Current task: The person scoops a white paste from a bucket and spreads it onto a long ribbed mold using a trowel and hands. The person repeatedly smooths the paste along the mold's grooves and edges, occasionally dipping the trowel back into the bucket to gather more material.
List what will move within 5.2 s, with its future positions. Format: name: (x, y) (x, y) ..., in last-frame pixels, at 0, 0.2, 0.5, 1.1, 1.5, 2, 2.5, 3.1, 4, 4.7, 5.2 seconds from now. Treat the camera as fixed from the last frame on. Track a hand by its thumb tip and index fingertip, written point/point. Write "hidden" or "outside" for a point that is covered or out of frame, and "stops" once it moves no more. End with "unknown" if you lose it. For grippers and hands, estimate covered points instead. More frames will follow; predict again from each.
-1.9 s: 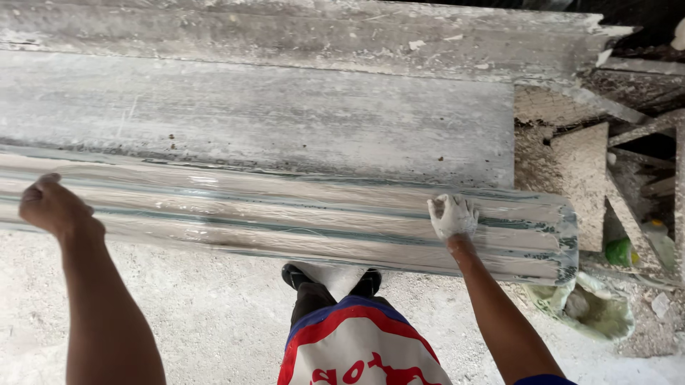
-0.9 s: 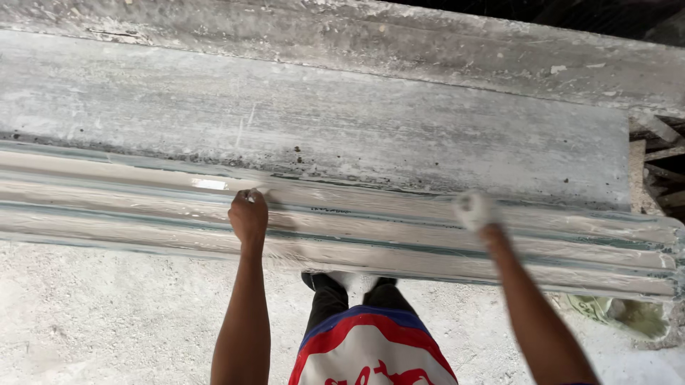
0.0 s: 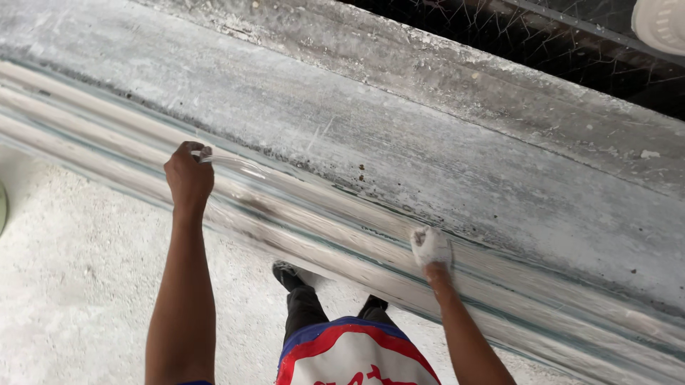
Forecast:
bundle of white fiber strands: (219, 160) (210, 160) (221, 153) (216, 147) (175, 130) (139, 108) (137, 111) outside outside outside hidden
left hand: (208, 151)/(206, 150) (206, 129)/(201, 133) (218, 133)/(214, 136) (214, 148)/(217, 139) (163, 128)/(169, 118) (133, 92)/(140, 84) (132, 113)/(143, 110) outside outside (5, 40)/(6, 37) (4, 37)/(6, 33)
right hand: (414, 237)/(419, 237) (422, 240)/(428, 240) (414, 235)/(422, 242) (350, 201)/(358, 204) (345, 195)/(354, 199) (340, 201)/(347, 207) (272, 170)/(278, 174) (266, 162)/(275, 167) (194, 132)/(203, 137) (151, 114)/(162, 118) (117, 106)/(120, 102)

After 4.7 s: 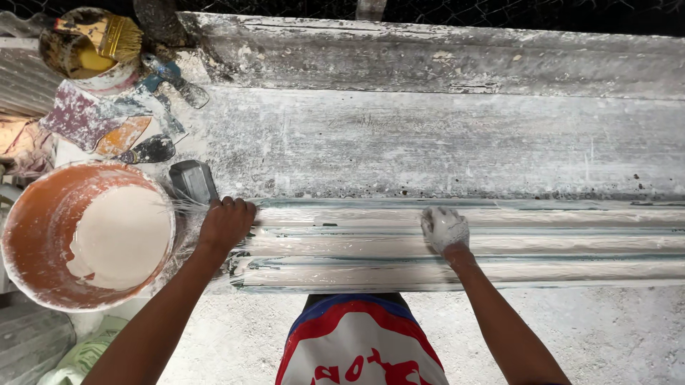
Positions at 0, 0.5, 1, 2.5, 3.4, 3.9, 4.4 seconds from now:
gray plastic scoop: (194, 182) (194, 182) (194, 182) (194, 182) (223, 149) (121, 224) (173, 235)
left hand: (245, 214)/(241, 210) (239, 212)/(237, 206) (252, 232)/(256, 214) (257, 279)/(249, 260) (216, 207)/(175, 194) (117, 251)/(85, 247) (161, 252)/(141, 244)
right hand: (423, 219)/(428, 217) (386, 227)/(380, 222) (346, 226)/(338, 218) (244, 211)/(244, 208) (215, 125)/(215, 122) (306, 183)/(301, 182) (359, 200)/(355, 201)

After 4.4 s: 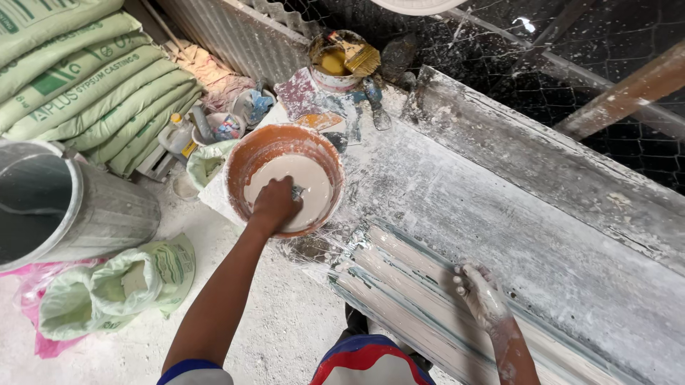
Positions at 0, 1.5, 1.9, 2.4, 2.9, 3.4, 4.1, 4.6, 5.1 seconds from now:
gray plastic scoop: (296, 192) (374, 214) (364, 213) (390, 232) (464, 271) (561, 331) outside outside outside
left hand: (297, 200)/(288, 185) (367, 223)/(369, 223) (357, 219)/(356, 209) (384, 234)/(383, 217) (475, 275)/(475, 257) (609, 365)/(604, 342) outside outside outside
right hand: (468, 267)/(462, 265) outside outside outside outside outside outside outside outside

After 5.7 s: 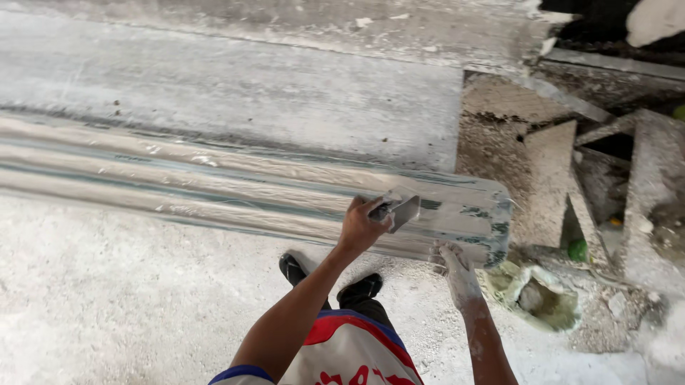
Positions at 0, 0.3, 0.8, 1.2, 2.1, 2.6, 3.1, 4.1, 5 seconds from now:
gray plastic scoop: (399, 211) (313, 203) (145, 170) outside outside outside outside outside outside
left hand: (390, 218)/(380, 195) (307, 212)/(296, 195) (154, 183)/(136, 171) (8, 164)/outside outside outside outside outside outside
right hand: (445, 249)/(438, 245) (406, 238)/(400, 236) (279, 193)/(277, 192) (192, 167)/(189, 167) outside outside outside outside outside

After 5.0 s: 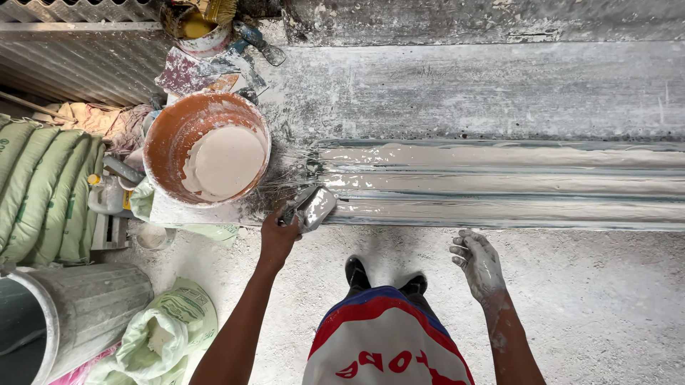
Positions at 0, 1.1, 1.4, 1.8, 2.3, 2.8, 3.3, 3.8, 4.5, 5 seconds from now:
gray plastic scoop: (314, 209) (414, 195) (472, 195) (597, 192) outside outside outside outside outside outside
left hand: (300, 216)/(293, 207) (403, 204)/(395, 181) (461, 201)/(453, 177) (584, 199)/(579, 175) outside outside outside outside outside outside
right hand: (469, 239)/(463, 235) (523, 252)/(514, 246) (582, 263)/(571, 256) outside outside outside outside outside outside outside

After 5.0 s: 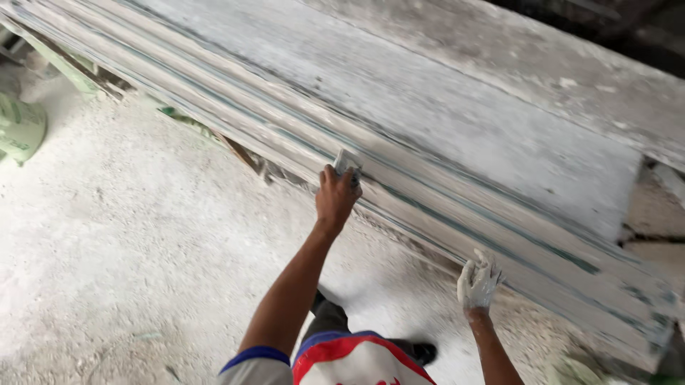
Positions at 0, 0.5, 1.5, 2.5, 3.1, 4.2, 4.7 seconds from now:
gray plastic scoop: (347, 168) (266, 124) outside outside outside outside outside
left hand: (359, 191)/(351, 172) (283, 151)/(277, 132) outside outside outside outside outside
right hand: (470, 266)/(476, 254) (356, 191)/(363, 176) (122, 25)/(123, 21) (61, 4)/outside outside outside outside

